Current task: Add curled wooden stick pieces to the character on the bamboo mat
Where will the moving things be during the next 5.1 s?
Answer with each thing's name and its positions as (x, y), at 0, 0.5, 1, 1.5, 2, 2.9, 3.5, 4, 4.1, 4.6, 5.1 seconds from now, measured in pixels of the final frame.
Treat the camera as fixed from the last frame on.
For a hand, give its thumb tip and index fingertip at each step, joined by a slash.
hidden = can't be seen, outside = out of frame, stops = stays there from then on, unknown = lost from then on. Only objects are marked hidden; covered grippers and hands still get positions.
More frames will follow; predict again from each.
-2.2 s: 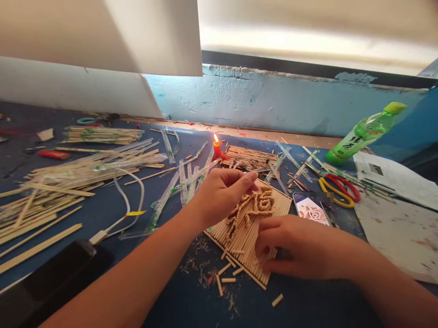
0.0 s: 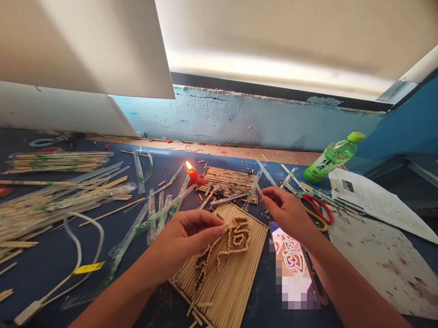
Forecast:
translucent glue stick with burnt tip: (268, 175) (268, 175) (267, 175) (264, 175) (259, 162) (211, 164) (205, 162) (204, 161) (205, 161) stops
left hand: (226, 232)/(225, 230) (223, 227)/(217, 232) (227, 227)/(229, 226) (226, 223)/(221, 229) (224, 224)/(225, 221) (218, 223)/(218, 222) (223, 235)/(223, 234) (224, 237)/(223, 237) (225, 237)/(224, 237) (227, 242)/(226, 237) (227, 244)/(227, 238)
right hand: (264, 199)/(261, 197) (267, 179)/(264, 180) (269, 188)/(265, 191) (261, 194)/(259, 194) (264, 175)/(262, 170) (221, 171)/(216, 173) (211, 168)/(208, 170) (210, 167)/(207, 169) (212, 167)/(208, 169) (213, 169)/(212, 174) (215, 167)/(213, 175)

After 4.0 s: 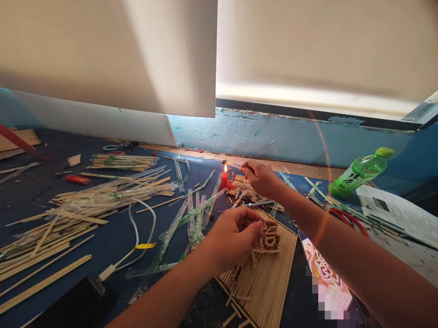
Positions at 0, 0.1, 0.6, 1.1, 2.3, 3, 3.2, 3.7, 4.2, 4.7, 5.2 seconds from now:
translucent glue stick with burnt tip: (236, 167) (237, 167) (238, 168) (240, 168) (270, 177) (271, 211) (270, 212) (270, 213) (279, 202) (292, 185) (295, 189)
left hand: (267, 224)/(265, 226) (268, 224)/(266, 226) (270, 229)/(267, 227) (270, 231)/(267, 228) (255, 204)/(253, 207) (255, 204)/(252, 201) (255, 206)/(254, 203) (253, 204)/(253, 203) (253, 202)/(248, 202) (254, 202)/(248, 204) (257, 204)/(251, 207)
right hand: (246, 170)/(241, 172) (247, 170)/(243, 172) (248, 172)/(246, 177) (249, 171)/(247, 178) (273, 183)/(272, 186) (281, 219)/(279, 225) (280, 219)/(277, 226) (283, 220)/(278, 226) (287, 210)/(283, 216) (287, 205)/(285, 207) (288, 208)/(288, 210)

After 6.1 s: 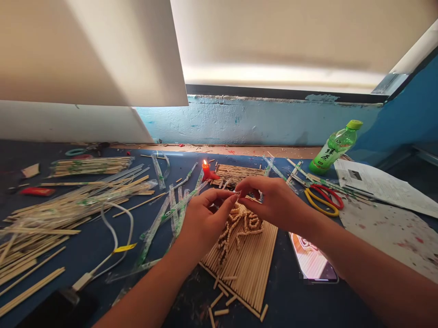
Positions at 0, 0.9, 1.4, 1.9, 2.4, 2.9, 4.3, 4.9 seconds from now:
small wooden stick piece: (237, 193) (234, 167) (305, 158) (241, 250) (236, 251) (235, 248) stops
left hand: (238, 200)/(236, 198) (237, 195)/(236, 198) (206, 177)/(209, 179) (221, 190)/(223, 190) (222, 191)/(225, 194) (224, 193)/(227, 196) (225, 194)/(227, 200) (227, 194)/(227, 200)
right hand: (242, 198)/(239, 195) (241, 169)/(239, 165) (307, 161)/(307, 156) (248, 255)/(245, 256) (246, 255)/(240, 262) (246, 253)/(237, 260) stops

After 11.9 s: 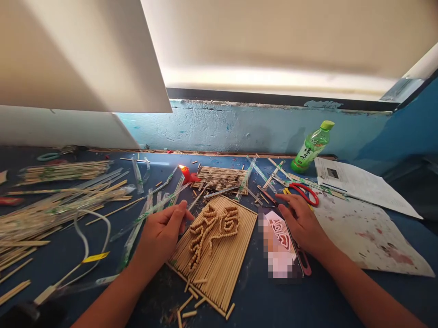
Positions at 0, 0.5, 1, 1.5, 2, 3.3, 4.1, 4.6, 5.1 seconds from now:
translucent glue stick with burnt tip: (264, 177) (264, 177) (264, 177) (264, 177) (264, 177) (264, 177) (264, 177) (259, 173) (255, 171)
small wooden stick piece: hidden hidden hidden hidden hidden (237, 285) (216, 231) stops
left hand: (189, 206)/(193, 222) (191, 209)/(196, 226) (190, 216)/(196, 231) (191, 213)/(194, 225) (202, 229)/(200, 235) (239, 293)/(244, 292) (216, 239)/(216, 228) stops
right hand: (282, 207)/(277, 198) (283, 207)/(277, 198) (286, 208)/(280, 203) (284, 210)/(278, 203) (283, 211)/(277, 203) (246, 294)/(238, 289) (266, 201)/(263, 197) (255, 195)/(255, 196) (259, 173)/(256, 178)

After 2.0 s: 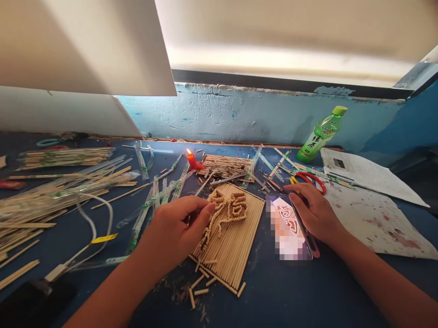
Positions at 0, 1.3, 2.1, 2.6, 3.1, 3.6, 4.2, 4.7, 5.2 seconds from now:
translucent glue stick with burnt tip: (269, 166) (269, 166) (269, 166) (265, 161) (262, 158) (271, 114) (238, 121) (208, 153) (207, 154)
small wooden stick piece: hidden (253, 261) (229, 210) (228, 212) (226, 211) (225, 211) (231, 216) (230, 217) (226, 215)
left hand: (214, 209)/(211, 215) (255, 268)/(259, 267) (230, 217)/(228, 208) (228, 217)/(226, 208) (227, 218)/(226, 208) (226, 216)/(226, 208) (230, 221)/(232, 221) (225, 221)/(232, 219) (223, 219)/(229, 217)
right hand: (292, 195)/(286, 189) (263, 268)/(255, 264) (275, 186)/(271, 183) (263, 181)/(263, 182) (269, 157)/(265, 163) (286, 118)/(279, 127) (249, 117)/(247, 131) (213, 151)/(216, 164) (213, 152)/(216, 164)

